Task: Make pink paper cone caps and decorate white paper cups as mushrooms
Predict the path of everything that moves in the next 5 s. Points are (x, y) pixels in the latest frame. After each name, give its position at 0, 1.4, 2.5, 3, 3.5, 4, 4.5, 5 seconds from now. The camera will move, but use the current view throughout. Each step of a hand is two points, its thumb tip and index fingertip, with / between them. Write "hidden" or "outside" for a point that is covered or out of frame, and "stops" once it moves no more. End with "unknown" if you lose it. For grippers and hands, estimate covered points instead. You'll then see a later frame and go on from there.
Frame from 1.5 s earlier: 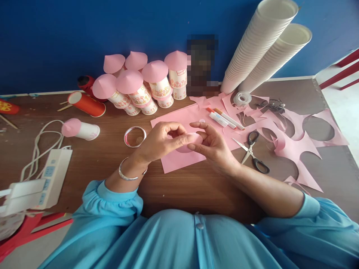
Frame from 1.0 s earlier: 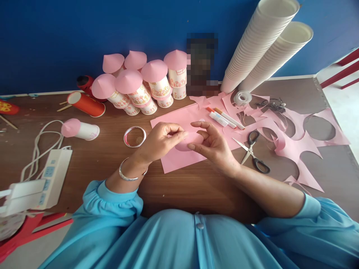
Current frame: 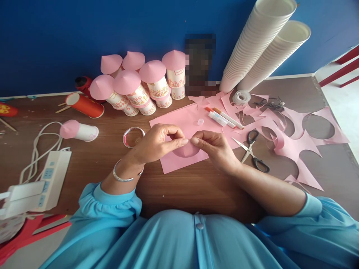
pink paper cone: (187, 146) (186, 145) (186, 143) (186, 141) (186, 143) (186, 142) (184, 138) (183, 137)
left hand: (190, 140)/(183, 146) (190, 130)/(178, 143) (189, 138)/(181, 141) (187, 130)/(181, 140) (188, 127)/(177, 140) (186, 119)/(180, 136) (184, 129)/(178, 133) (181, 129)/(175, 132)
right hand: (191, 137)/(193, 147) (191, 137)/(193, 144) (191, 137)/(192, 143) (191, 138)/(194, 143) (186, 145)/(186, 146) (185, 147)/(185, 148) (195, 132)/(196, 143) (202, 125)/(192, 138)

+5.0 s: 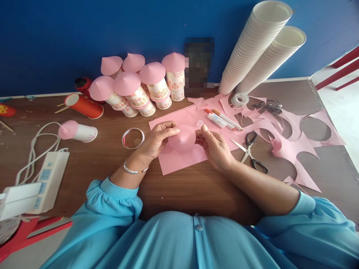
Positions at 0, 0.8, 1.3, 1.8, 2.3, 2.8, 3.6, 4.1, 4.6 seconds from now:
pink paper cone: (182, 138) (184, 142) (188, 136) (185, 146) (183, 146) (182, 148) (182, 149) (180, 148) (177, 147)
left hand: (181, 130)/(175, 133) (180, 124)/(179, 136) (176, 135)/(178, 138) (174, 144)/(173, 142) (174, 146)/(173, 147) (172, 146)/(172, 147) (181, 153)/(184, 150) (179, 151)/(184, 146) (175, 148)/(182, 144)
right hand: (202, 126)/(191, 139) (184, 145)/(187, 147) (191, 139)/(189, 140) (189, 146)/(184, 148) (183, 152)/(183, 151) (186, 150)/(184, 150) (184, 155)/(182, 153) (184, 154)/(183, 153) (187, 145)/(190, 148)

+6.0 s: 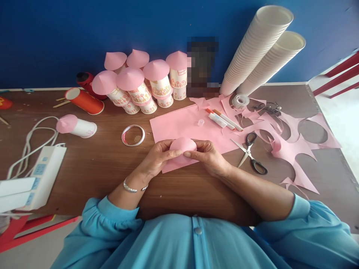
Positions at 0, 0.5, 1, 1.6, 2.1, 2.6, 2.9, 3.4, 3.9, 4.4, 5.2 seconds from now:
pink paper cone: (183, 147) (183, 147) (178, 143) (178, 144) (179, 146) (179, 148) (180, 148) (188, 140) (184, 137) (178, 136) (180, 141)
left hand: (184, 151)/(187, 148) (182, 149)/(184, 147) (174, 141)/(179, 139) (175, 143)/(179, 140) (176, 145)/(179, 142) (176, 146)/(178, 144) (178, 150)/(177, 148) (172, 136)/(174, 140) (179, 134)/(174, 139) (173, 132)/(175, 135) (181, 141)/(179, 143)
right hand: (183, 154)/(181, 152) (183, 153)/(182, 153) (191, 140)/(191, 148) (193, 137)/(193, 149) (189, 141)/(191, 150) (185, 148)/(186, 149) (181, 155)/(181, 152) (192, 143)/(189, 142) (189, 139)/(188, 140) (187, 138)/(188, 143) (183, 143)/(187, 146)

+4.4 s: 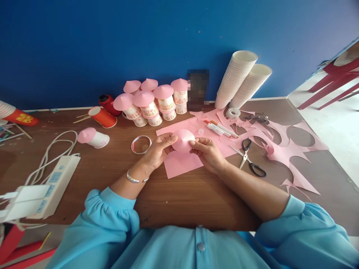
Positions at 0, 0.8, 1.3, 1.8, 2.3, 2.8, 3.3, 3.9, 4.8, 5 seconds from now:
left hand: (178, 136)/(180, 140) (185, 145)/(183, 148) (177, 138)/(180, 144) (172, 132)/(176, 140) (179, 142)/(175, 144) (183, 147)/(183, 144) (184, 150)/(186, 144) (181, 146)/(182, 144) stops
right hand: (190, 141)/(191, 147) (186, 147)/(190, 150) (186, 146)/(190, 150) (188, 144)/(190, 149) (187, 147)/(189, 149) (186, 147)/(186, 150) (185, 149)/(184, 150) (189, 142)/(192, 151) (191, 140)/(193, 151) (196, 135)/(193, 148)

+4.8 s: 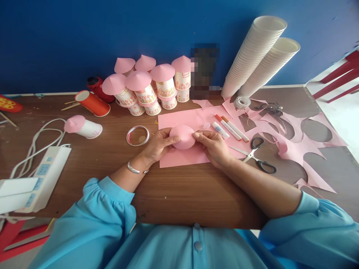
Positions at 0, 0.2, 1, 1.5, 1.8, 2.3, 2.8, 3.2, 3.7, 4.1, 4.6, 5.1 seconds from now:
pink paper cone: (182, 137) (182, 137) (184, 137) (185, 139) (186, 140) (183, 135) (153, 130) (144, 130) stops
left hand: (182, 137)/(182, 135) (180, 137)/(181, 135) (180, 137)/(182, 137) (184, 141)/(183, 140) (184, 141)/(185, 140) (178, 131)/(174, 137) (148, 124)/(144, 131) (140, 126)/(136, 131) (170, 132)/(162, 133) (195, 137)/(185, 140) (195, 144)/(183, 145) (190, 140)/(178, 143)
right hand: (194, 132)/(196, 144) (200, 127)/(195, 141) (194, 134)/(195, 141) (190, 140)/(191, 143) (188, 143)/(190, 147) (189, 141)/(189, 143) (186, 143)/(185, 147) (184, 148)/(183, 149) (186, 145)/(184, 144) (191, 140)/(192, 138) (188, 144)/(192, 147) (198, 137)/(203, 146)

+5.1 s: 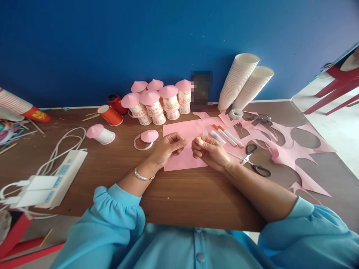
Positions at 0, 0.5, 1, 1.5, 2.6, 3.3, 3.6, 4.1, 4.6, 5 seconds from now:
white and blue glue stick: (218, 137) (218, 137) (218, 137) (215, 135) (191, 141) (189, 146) (189, 148) (190, 151) (191, 149) (221, 115)
small clear glue cap: (205, 134) (205, 134) (205, 134) hidden (197, 147) (203, 142) (201, 145) (199, 149) (200, 149) hidden
left hand: (190, 142)/(181, 146) (192, 145)/(188, 145) (189, 147)/(185, 156) (190, 148)/(191, 145) (193, 144)/(192, 141) (194, 149)/(191, 146) (194, 150)/(191, 148) (195, 153)/(194, 149) (194, 153)/(194, 139) (191, 152)/(191, 136)
right hand: (196, 140)/(202, 149) (194, 150)/(196, 148) (209, 165)/(206, 167) (205, 134)/(202, 132) (193, 147)/(193, 141) (201, 146)/(200, 139) (197, 149)/(198, 144) (195, 151)/(197, 147) (199, 147)/(200, 146) (227, 117)/(225, 115)

